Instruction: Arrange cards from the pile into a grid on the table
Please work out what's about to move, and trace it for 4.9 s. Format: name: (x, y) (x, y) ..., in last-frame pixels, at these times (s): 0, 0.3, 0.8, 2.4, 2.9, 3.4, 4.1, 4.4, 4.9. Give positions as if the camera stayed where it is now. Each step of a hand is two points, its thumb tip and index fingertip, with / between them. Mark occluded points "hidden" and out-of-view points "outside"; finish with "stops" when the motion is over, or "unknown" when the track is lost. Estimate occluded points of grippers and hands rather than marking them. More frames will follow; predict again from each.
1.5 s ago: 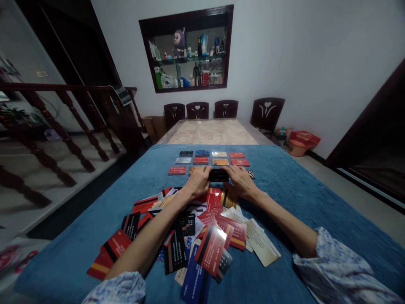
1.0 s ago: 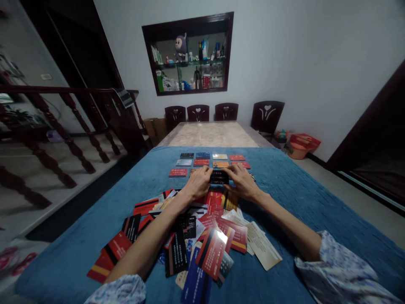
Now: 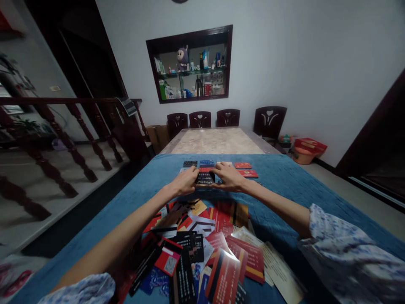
black card with white text: (205, 177) (197, 168) (190, 161) stops
left hand: (195, 186)/(200, 178) (188, 177)/(193, 171) (183, 168)/(188, 163) (185, 168)/(188, 166) (184, 168)/(188, 164) (182, 166)/(185, 161) (189, 173)/(193, 170) (197, 181)/(201, 179) (215, 201)/(221, 201)
right hand: (212, 186)/(211, 175) (202, 177)/(203, 168) (195, 168)/(196, 161) (197, 169)/(196, 165) (197, 169)/(196, 165) (196, 165)/(195, 160) (207, 174)/(207, 176) (215, 181)/(215, 183) (242, 202)/(232, 203)

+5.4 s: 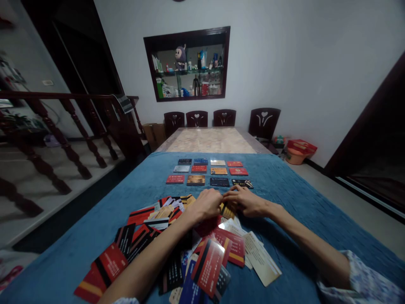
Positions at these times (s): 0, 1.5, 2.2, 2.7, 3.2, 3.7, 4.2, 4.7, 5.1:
gold card: (228, 210) (227, 197) (228, 194) (229, 192) (227, 190) (224, 190) (222, 192) (221, 191) (220, 188)
left hand: (216, 207)/(220, 209) (217, 200)/(217, 206) (215, 197)/(219, 203) (217, 198)/(219, 205) (219, 190)/(224, 189) (214, 194)/(223, 185) (211, 193)/(218, 190) (209, 193)/(215, 188) (209, 190)/(215, 185)

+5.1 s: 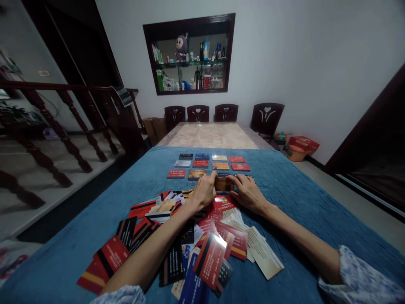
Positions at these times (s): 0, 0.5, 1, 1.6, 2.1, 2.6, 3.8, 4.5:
gold card: (222, 183) (216, 178) (204, 174) (198, 173) (197, 174) (197, 174) hidden (197, 173)
left hand: (210, 185)/(217, 180) (206, 186)/(211, 175) (195, 179)/(199, 174) (190, 178)/(193, 175) (189, 179)/(192, 177) (189, 180)/(194, 178) (201, 182)/(204, 181) (219, 208)/(215, 204)
right hand: (233, 190)/(226, 179) (226, 185)/(220, 173) (213, 180)/(209, 169) (206, 178)/(206, 174) (207, 181)/(206, 177) (208, 179)/(205, 177) (226, 181)/(221, 177) (237, 207)/(226, 195)

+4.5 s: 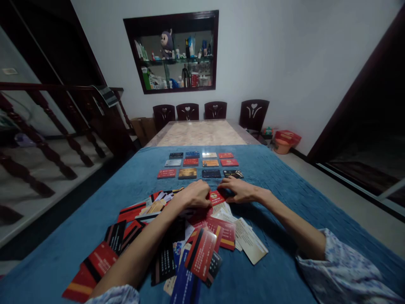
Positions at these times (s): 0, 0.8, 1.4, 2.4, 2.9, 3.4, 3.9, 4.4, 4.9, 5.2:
red card with gold emblem: (216, 198) (219, 192) (219, 190) (228, 169) (230, 160) stops
left hand: (210, 204)/(205, 201) (215, 202)/(210, 197) (216, 197)/(211, 192) (220, 177)/(220, 170) (224, 167)/(223, 162) (223, 166)/(223, 164) (223, 167)/(225, 164) (224, 166)/(225, 163) (221, 168)/(222, 163) (218, 175)/(220, 168)
right hand: (227, 202)/(217, 191) (229, 196)/(220, 189) (227, 199)/(220, 187) (234, 176)/(231, 168) (236, 166)/(233, 160) (234, 166)/(231, 161) (236, 166)/(233, 164) (237, 166)/(233, 164) (236, 163)/(234, 155) (238, 167)/(233, 162)

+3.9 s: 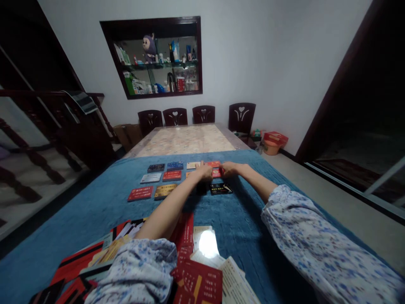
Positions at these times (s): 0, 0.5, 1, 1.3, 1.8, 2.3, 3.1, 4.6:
black and gold card with cream back: (239, 284) (239, 284) (239, 284) (239, 284) (239, 284) (244, 292) (229, 247) (220, 214)
left hand: (210, 180)/(212, 176) (210, 180)/(212, 175) (206, 183)/(207, 176) (202, 193)/(205, 183) (207, 217)/(210, 209) (236, 275)/(223, 258) (218, 228)/(218, 227) (211, 213)/(210, 215)
right hand: (224, 178)/(221, 176) (225, 178)/(222, 175) (224, 175)/(221, 165) (226, 181)/(220, 174) (228, 210)/(226, 209) (236, 225)/(234, 227) (231, 223)/(225, 224) (226, 215)/(227, 205)

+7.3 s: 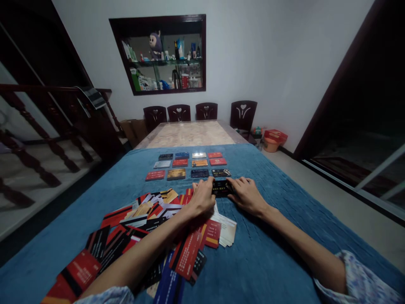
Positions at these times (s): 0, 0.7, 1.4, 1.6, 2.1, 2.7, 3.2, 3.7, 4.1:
black and gold card with cream back: (221, 187) (220, 174) (222, 173) (223, 172) (223, 173) (223, 173) (222, 174) (220, 174) hidden
left hand: (211, 196)/(215, 183) (213, 181)/(214, 172) (215, 178)/(216, 173) (215, 178)/(216, 174) (215, 178)/(216, 175) (216, 180)/(217, 176) (210, 181)/(213, 178) (189, 194)/(193, 190) (174, 209)/(180, 203)
right hand: (230, 193)/(226, 180) (228, 180)/(224, 170) (227, 176)/(224, 170) (228, 177)/(224, 170) (229, 177)/(224, 170) (229, 178)/(224, 172) (230, 177)/(225, 171) (228, 177)/(223, 172) (212, 179)/(207, 175)

